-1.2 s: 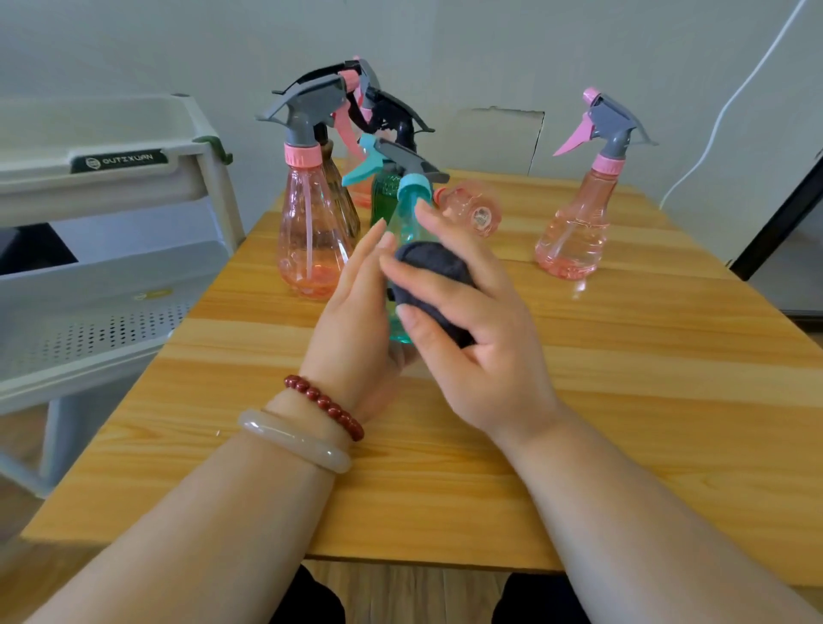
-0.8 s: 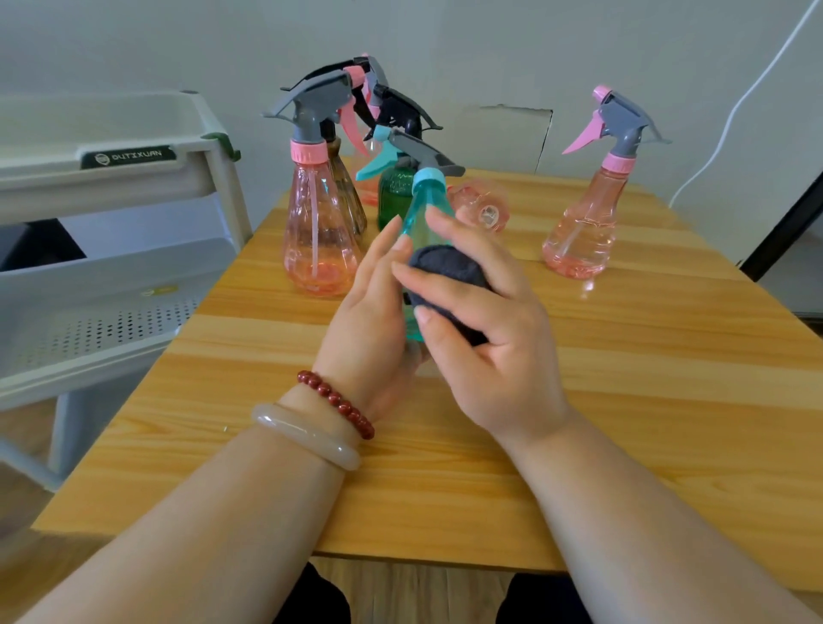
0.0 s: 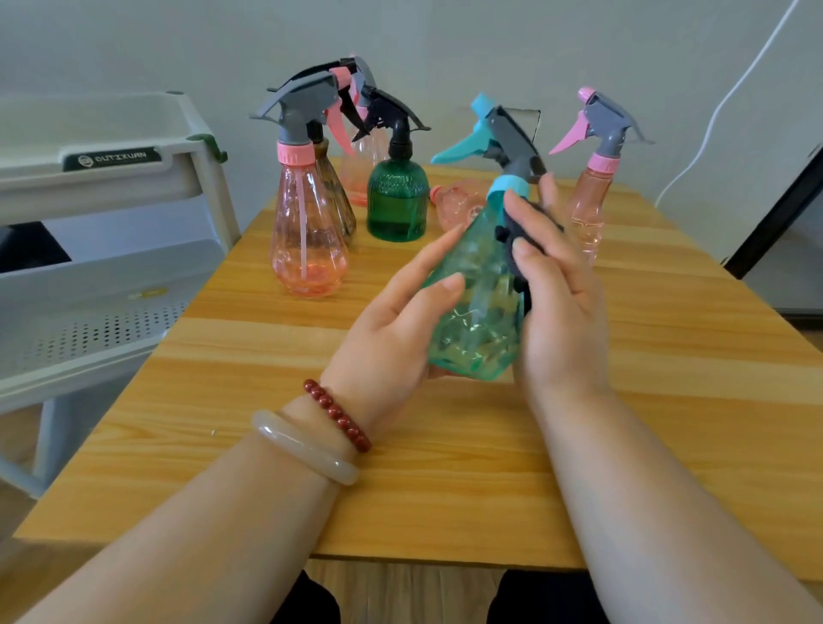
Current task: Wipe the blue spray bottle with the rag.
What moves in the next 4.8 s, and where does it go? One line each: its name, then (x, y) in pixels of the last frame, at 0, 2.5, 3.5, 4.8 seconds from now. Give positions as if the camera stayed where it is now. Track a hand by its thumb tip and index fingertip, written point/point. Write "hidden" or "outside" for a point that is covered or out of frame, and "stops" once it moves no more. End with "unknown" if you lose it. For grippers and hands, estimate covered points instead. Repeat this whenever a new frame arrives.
blue-green spray bottle: (489, 257) (438, 249) (487, 272) (442, 254)
dark gray and green rag: (525, 244) (484, 271) (526, 237) (519, 271)
left hand: (466, 278)/(471, 226) (417, 255)/(414, 219) (456, 295)/(476, 247) (471, 330)/(433, 202)
right hand: (506, 246)/(494, 201) (469, 260)/(451, 224) (508, 240)/(511, 189) (495, 240)/(503, 202)

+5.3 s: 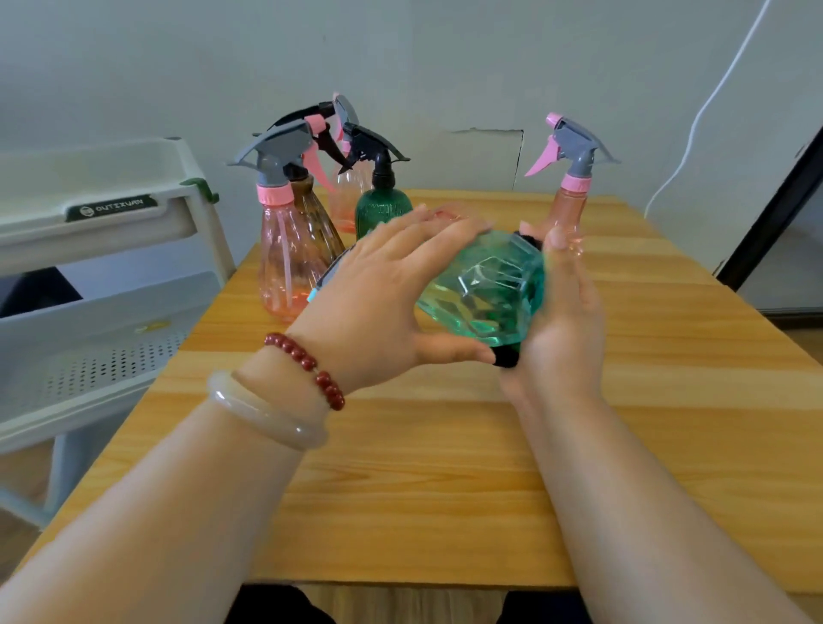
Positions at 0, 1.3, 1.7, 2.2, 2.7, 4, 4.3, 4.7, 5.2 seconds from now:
blue-green spray bottle: (444, 286) (394, 343) (381, 343) (380, 342) (380, 328) (389, 344) (381, 354) (375, 355) (363, 369)
dark gray and green rag: (525, 309) (457, 332) (450, 346) (437, 338) (450, 336) (473, 344) (466, 345) (456, 374) (440, 400)
left hand: (501, 349)/(483, 216) (463, 376)/(419, 282) (445, 384)/(409, 290) (448, 380)/(410, 291) (449, 358)/(398, 273) (448, 354)/(424, 283) (427, 300)/(418, 281) (404, 302)/(427, 298) (388, 321)/(425, 325)
right hand: (544, 232)/(513, 234) (436, 287)/(416, 286) (427, 298)/(406, 297) (425, 288)/(399, 290) (441, 277)/(414, 276) (472, 285)/(450, 293) (463, 284)/(455, 277) (436, 324)/(440, 311) (428, 340)/(433, 330)

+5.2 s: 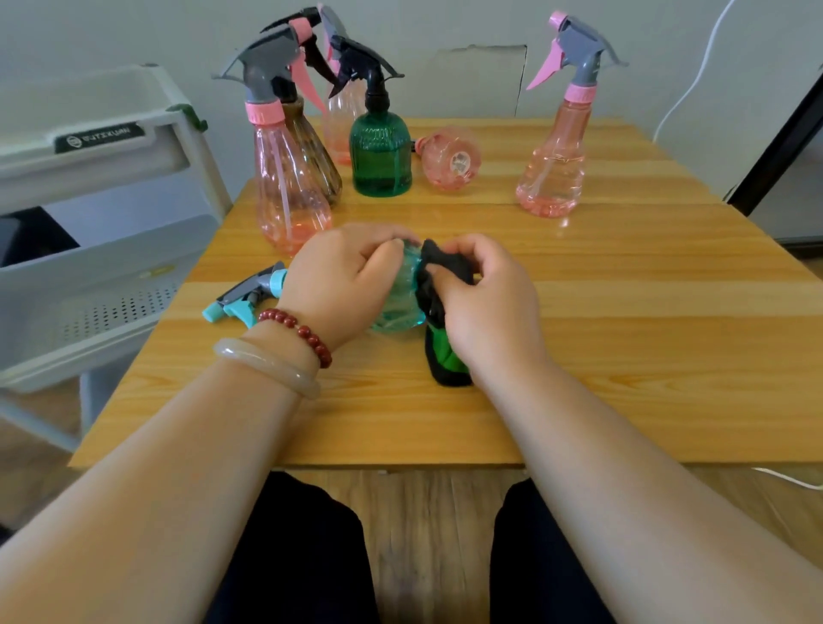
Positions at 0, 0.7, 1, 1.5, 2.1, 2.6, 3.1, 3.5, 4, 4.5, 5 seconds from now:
blue-green spray bottle: (366, 286) (357, 294) stops
dark gray and green rag: (441, 311) (432, 330) (424, 329) (431, 351) (445, 360) (442, 320) (446, 315) (446, 337) (452, 358) (435, 363) (433, 360)
left hand: (388, 237)/(425, 241) (386, 235)/(414, 260) (386, 237)/(420, 257) (385, 235)/(418, 253) stops
right hand: (428, 255)/(433, 243) (419, 285)/(409, 269) (415, 302)/(403, 288) (420, 309)/(418, 308) (418, 311)/(416, 305) (439, 265)/(427, 256) (434, 261)/(419, 253) (441, 285)/(426, 281) (442, 299)/(430, 293) (438, 304)/(427, 296) (424, 333)/(415, 325)

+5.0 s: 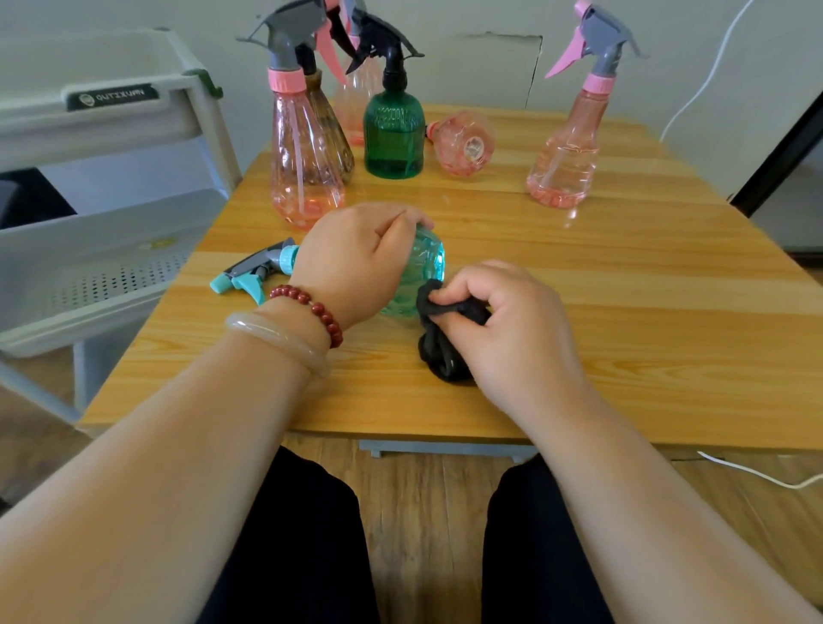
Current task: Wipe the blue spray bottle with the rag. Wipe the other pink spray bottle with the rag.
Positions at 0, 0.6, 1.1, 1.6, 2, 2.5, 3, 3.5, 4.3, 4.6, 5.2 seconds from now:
blue-green spray bottle: (368, 266) (366, 269) (366, 267) (355, 274) (343, 278) (427, 181) (405, 194) (388, 196) (333, 182) (302, 177) (291, 169)
dark gray and green rag: (446, 335) (446, 335) (461, 282) (523, 285) (523, 285) (523, 285) (523, 285) (523, 285) (435, 239) (415, 249) (417, 249)
left hand: (396, 212)/(432, 226) (391, 212)/(427, 226) (395, 211)/(427, 225) (387, 217)/(392, 208) (325, 232)/(332, 206) (385, 200)/(328, 144) (459, 211)/(378, 141) (412, 226)/(373, 149) (367, 228)/(303, 163) (338, 221)/(268, 156) (326, 228)/(250, 153)
right hand: (437, 309)/(430, 300) (444, 313)/(430, 302) (445, 285)/(452, 240) (445, 227)/(464, 191) (355, 327)/(369, 222) (413, 250)/(488, 193) (392, 295)/(442, 214) (405, 290)/(442, 220) (416, 259)/(407, 228) (402, 257)/(404, 211) (406, 255)/(410, 218)

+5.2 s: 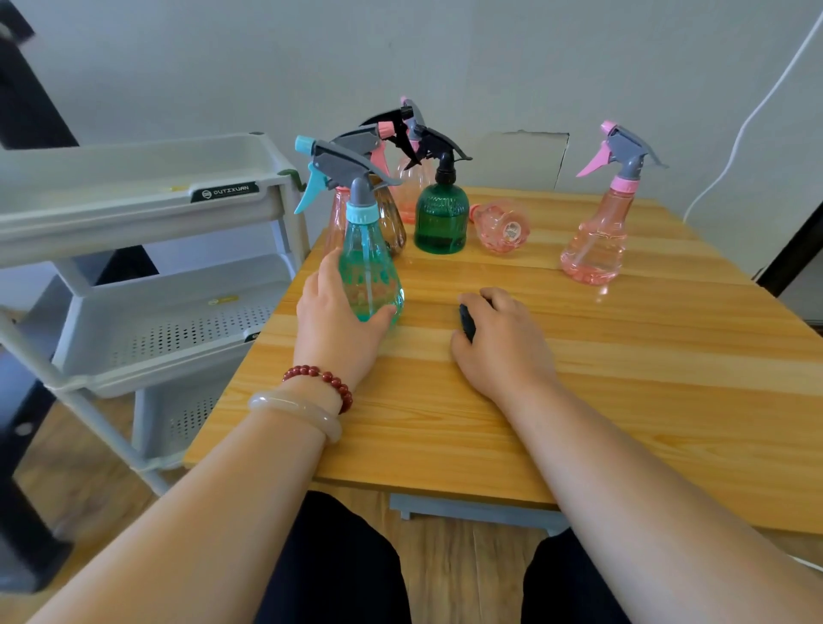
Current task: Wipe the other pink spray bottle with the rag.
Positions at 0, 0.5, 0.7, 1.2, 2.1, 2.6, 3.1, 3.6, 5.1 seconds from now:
dark gray and green rag: (468, 322) (491, 314) (491, 310) (517, 291) (632, 253) (621, 255) (575, 263) (531, 277) (524, 177)
pink spray bottle with rounded base: (603, 232) (603, 232) (603, 232) (603, 232) (609, 225) (573, 232) (517, 258) (485, 271) (489, 263)
left hand: (391, 302)/(335, 241) (448, 310)/(443, 280) (462, 299)/(463, 273) (478, 291)/(474, 260) (626, 221)/(602, 197) (580, 229)/(564, 218) (524, 254)/(500, 232) (505, 269)/(460, 235) (490, 193)/(497, 173)
right hand: (456, 326)/(459, 293) (492, 323)/(482, 296) (495, 321)/(479, 304) (529, 294)/(506, 286) (633, 256)/(630, 223) (624, 254)/(625, 229) (574, 252)/(572, 223) (520, 257)/(516, 241) (511, 165)/(505, 144)

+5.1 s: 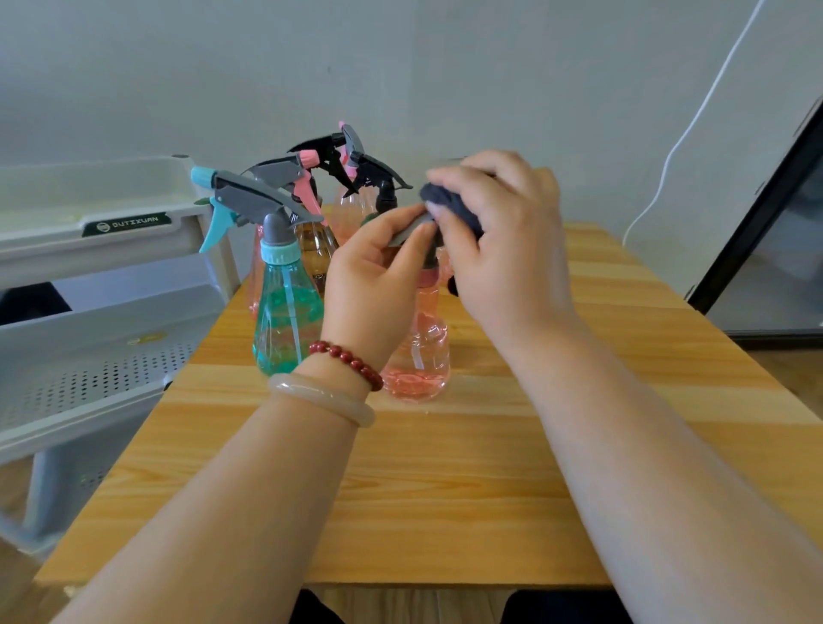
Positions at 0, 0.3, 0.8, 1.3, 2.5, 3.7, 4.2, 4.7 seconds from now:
dark gray and green rag: (455, 216) (445, 223) (475, 215) (455, 228) (458, 270) (441, 263) (477, 263) (443, 270)
left hand: (423, 229)/(430, 208) (426, 231)/(434, 206) (426, 234)/(432, 200) (429, 232)/(443, 213) (433, 260)/(449, 244) (430, 258)/(443, 235) (429, 245)/(446, 234) (397, 223)/(435, 255)
right hand: (443, 201)/(436, 178) (452, 209)/(435, 201) (480, 197)/(460, 188) (456, 212)/(436, 204) (439, 243)/(407, 234) (450, 242)/(421, 218) (478, 243)/(476, 212) (446, 246)/(435, 231)

